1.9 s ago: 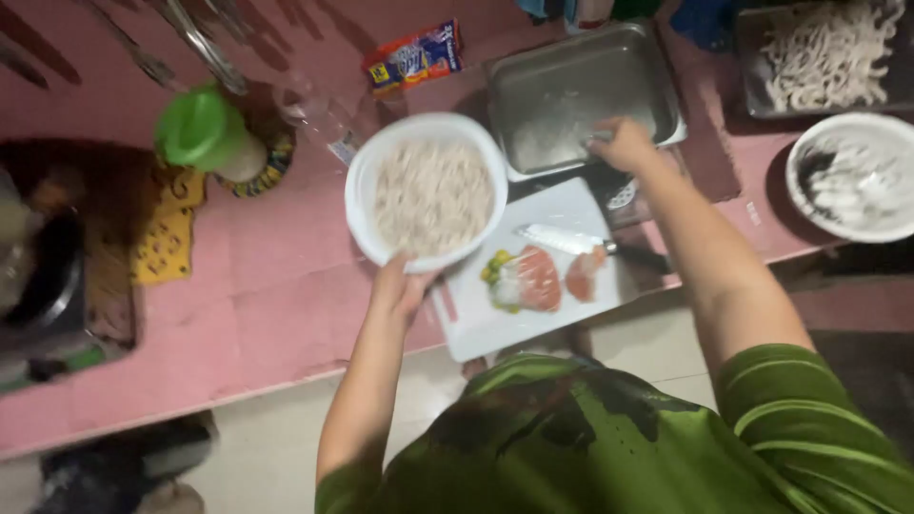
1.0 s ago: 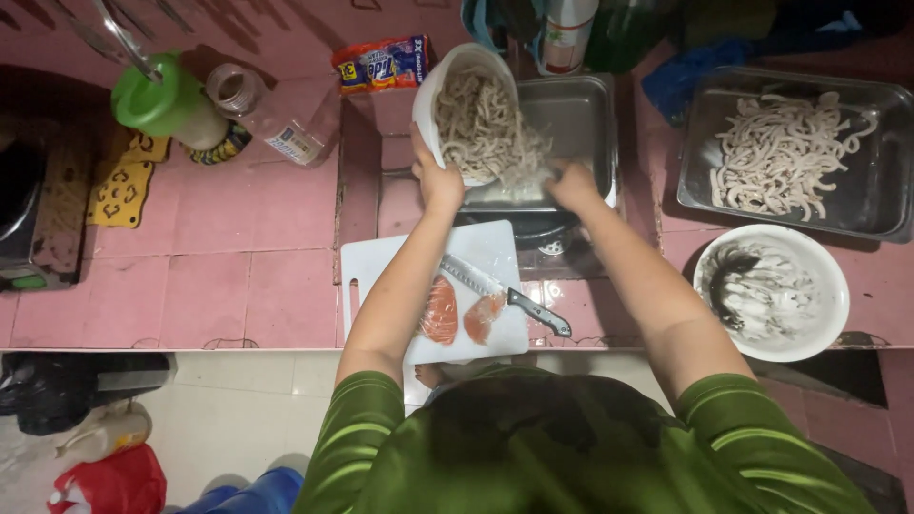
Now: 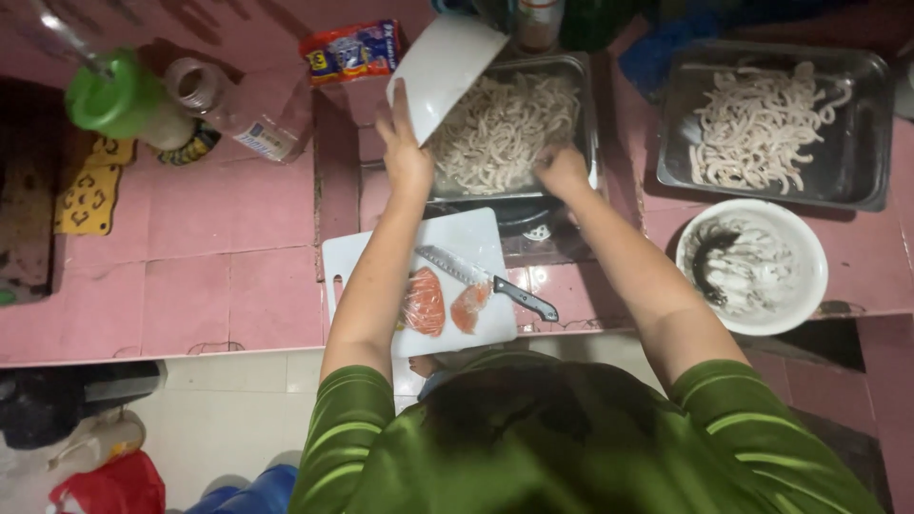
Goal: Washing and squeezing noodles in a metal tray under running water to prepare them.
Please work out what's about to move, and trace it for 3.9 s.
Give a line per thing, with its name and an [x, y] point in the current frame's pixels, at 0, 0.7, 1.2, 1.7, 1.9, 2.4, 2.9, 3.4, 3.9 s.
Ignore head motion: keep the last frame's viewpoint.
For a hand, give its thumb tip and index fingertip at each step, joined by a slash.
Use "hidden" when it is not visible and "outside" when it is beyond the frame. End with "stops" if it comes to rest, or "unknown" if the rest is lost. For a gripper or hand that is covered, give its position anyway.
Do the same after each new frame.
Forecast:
white plastic bowl: [444, 74] [405, 90] [256, 221] [247, 243] stops
left hand: [427, 128]/[399, 86] [386, 172]/[348, 128] [295, 253]/[298, 252] [428, 187]/[405, 165] [479, 156]/[459, 121] [513, 165]/[508, 110] [476, 138]/[491, 122] [469, 166]/[478, 157] [482, 77]/[475, 63]
right hand: [539, 164]/[537, 160] [503, 163]/[503, 145] [545, 161]/[545, 145] [496, 162]/[499, 137] [485, 170]/[486, 132] [522, 164]/[523, 123] [549, 131]/[538, 121] [537, 174]/[531, 160] [534, 149]/[529, 142]

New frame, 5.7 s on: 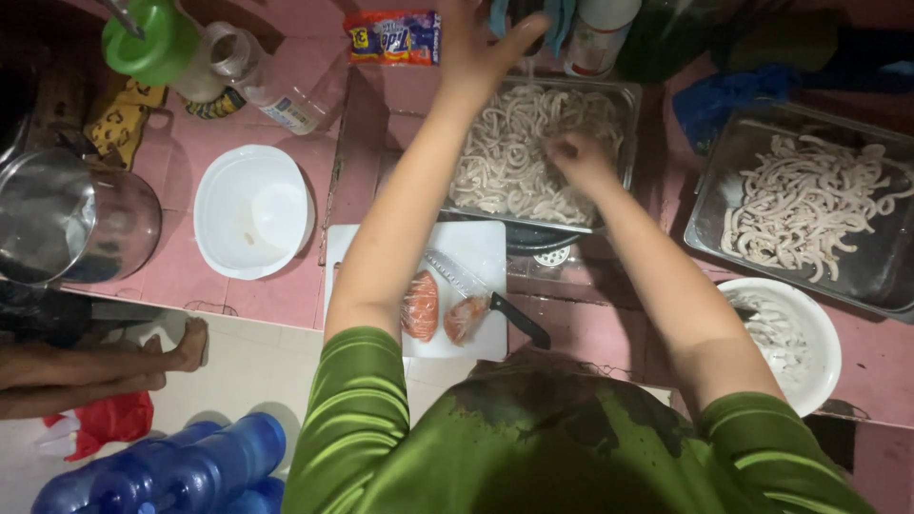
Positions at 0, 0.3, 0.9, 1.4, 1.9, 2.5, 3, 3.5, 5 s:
batch of thick pale noodles: [531, 150] [532, 164] [534, 152] [533, 158] [542, 151] [535, 146] [528, 152] [532, 156] [578, 139]
right hand: [550, 151]/[548, 147] [511, 91]/[511, 82] [544, 193]/[542, 153] [555, 141]/[546, 130] [513, 202]/[509, 194] [506, 190]/[494, 171] [538, 171]/[524, 167] [552, 174]/[545, 171] [595, 110]/[557, 112]

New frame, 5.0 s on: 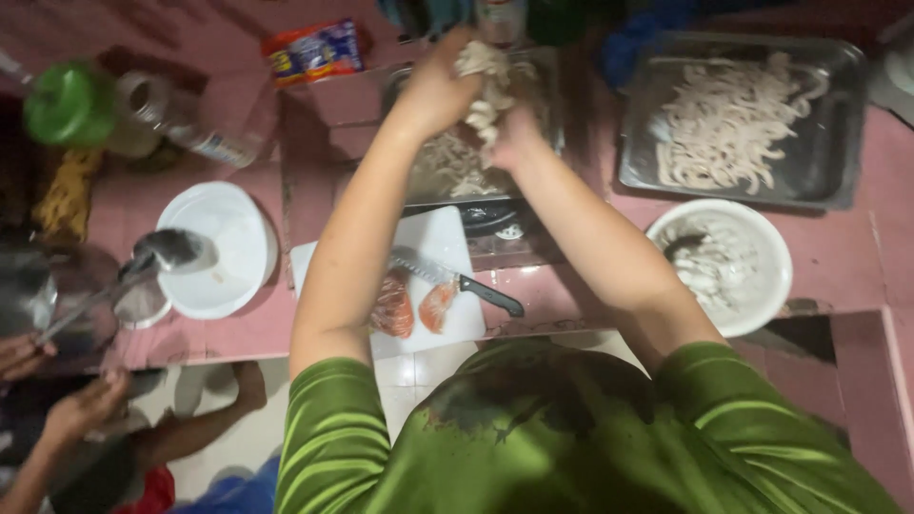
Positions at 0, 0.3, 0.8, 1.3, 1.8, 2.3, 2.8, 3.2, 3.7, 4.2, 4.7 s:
batch of thick pale noodles: [480, 103] [485, 111] [477, 118] [477, 118] [471, 128] [444, 126] [445, 125] [444, 132] [456, 125] [455, 106] [456, 119]
left hand: [473, 79]/[485, 43] [487, 86]/[489, 59] [711, 18]/[689, 25] [662, 117]/[698, 101] [478, 159]/[475, 125] [429, 167]/[436, 146] [408, 123]/[446, 103] [402, 171]/[399, 129] [462, 174]/[424, 138] [468, 104]/[456, 74] [449, 111]/[463, 90]
right hand: [497, 74]/[464, 84] [498, 47]/[468, 56] outside [746, 80]/[769, 70] [502, 167]/[494, 130] [461, 137]/[471, 108] [485, 117]/[472, 95] [475, 126]/[461, 117] [493, 161]/[489, 146] [475, 99]/[464, 125] [457, 96]/[455, 99]

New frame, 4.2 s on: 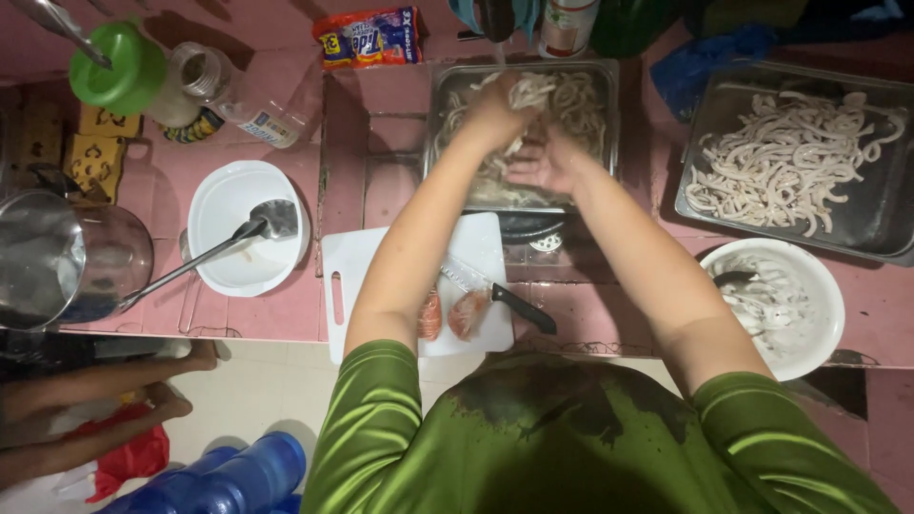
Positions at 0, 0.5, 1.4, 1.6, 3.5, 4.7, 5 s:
left hand: [535, 113]/[525, 79] [514, 118]/[531, 97] [502, 141]/[484, 130] [517, 111]/[517, 75] [788, 93]/[810, 52] [509, 161]/[482, 110] [520, 138]/[498, 111]
right hand: [542, 108]/[522, 132] [525, 103]/[521, 105] [533, 163]/[530, 164] [555, 102]/[529, 123] [849, 4]/[830, 22] [521, 184]/[520, 126] [533, 125]/[536, 107]

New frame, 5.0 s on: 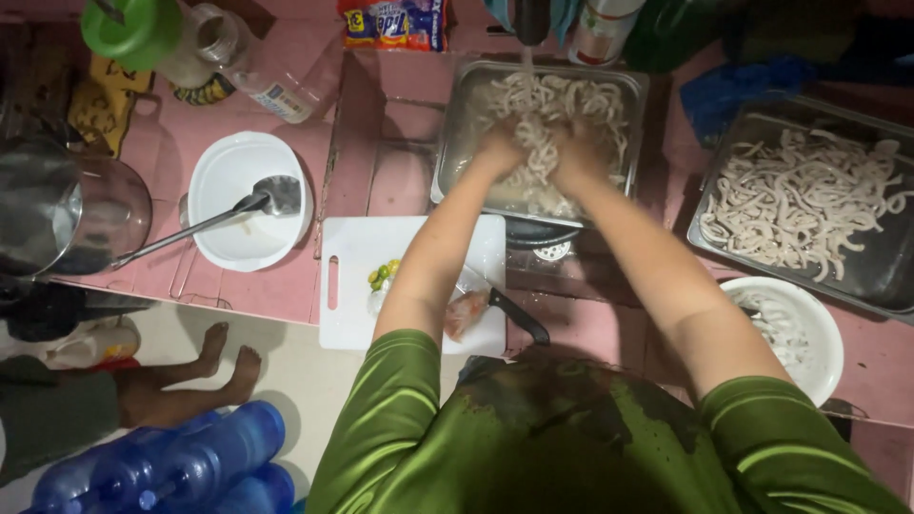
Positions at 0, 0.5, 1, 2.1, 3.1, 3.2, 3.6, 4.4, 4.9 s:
batch of thick pale noodles: [540, 136] [543, 142] [540, 143] [550, 119] [564, 114] [622, 101] [557, 131] [557, 131] [557, 146]
left hand: [539, 146]/[520, 115] [488, 129]/[509, 108] [516, 194]/[485, 148] [573, 93]/[558, 75] [627, 98]/[615, 87] [722, 79]/[720, 47] [893, 161]/[905, 109] [715, 153]/[718, 151] [504, 161]/[507, 146]
right hand: [556, 137]/[561, 119] [575, 118]/[542, 99] [568, 209]/[558, 149] [554, 107]/[551, 72] [591, 101]/[602, 82] [665, 85]/[678, 62] [849, 167]/[887, 132] [807, 170]/[814, 161] [637, 174]/[645, 157]

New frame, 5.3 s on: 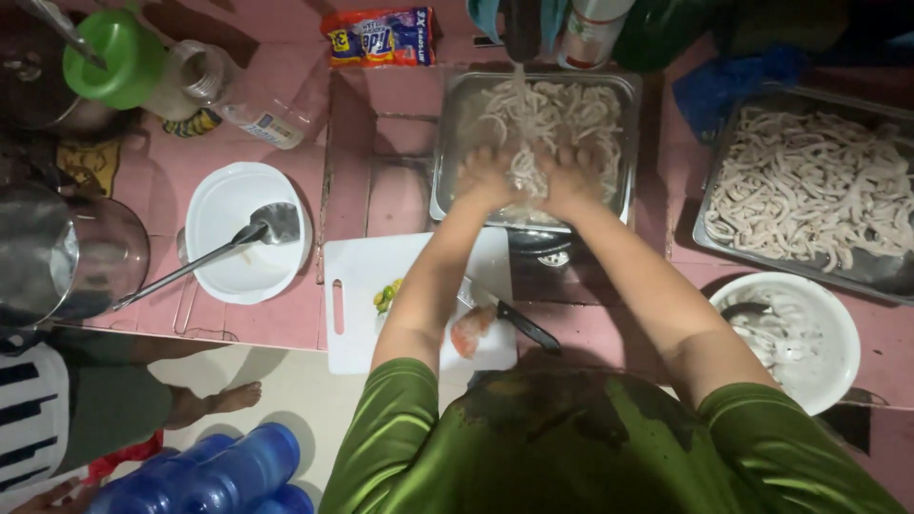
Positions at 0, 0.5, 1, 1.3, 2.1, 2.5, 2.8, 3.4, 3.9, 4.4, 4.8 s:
batch of thick pale noodles: [540, 143] [534, 148] [555, 143] [548, 141] [526, 139] [536, 144] [540, 144] [561, 119] [567, 113] [584, 91] [545, 149]
left hand: [537, 192]/[509, 157] [497, 156]/[502, 134] [513, 146]/[545, 98] [513, 155]/[514, 134] [452, 193]/[454, 195] [540, 199]/[497, 140] [516, 186]/[513, 146] [581, 114]/[566, 85] [577, 100]/[572, 74] [588, 68]/[593, 31] [527, 150]/[528, 101]
right hand: [527, 200]/[539, 142] [543, 169]/[546, 149] [500, 230]/[507, 214] [536, 212]/[537, 206] [548, 170]/[542, 157] [560, 182]/[568, 135] [556, 190]/[560, 150] [601, 77]/[539, 91] [577, 62]/[551, 74] [585, 32]/[573, 47] [569, 128]/[567, 127]

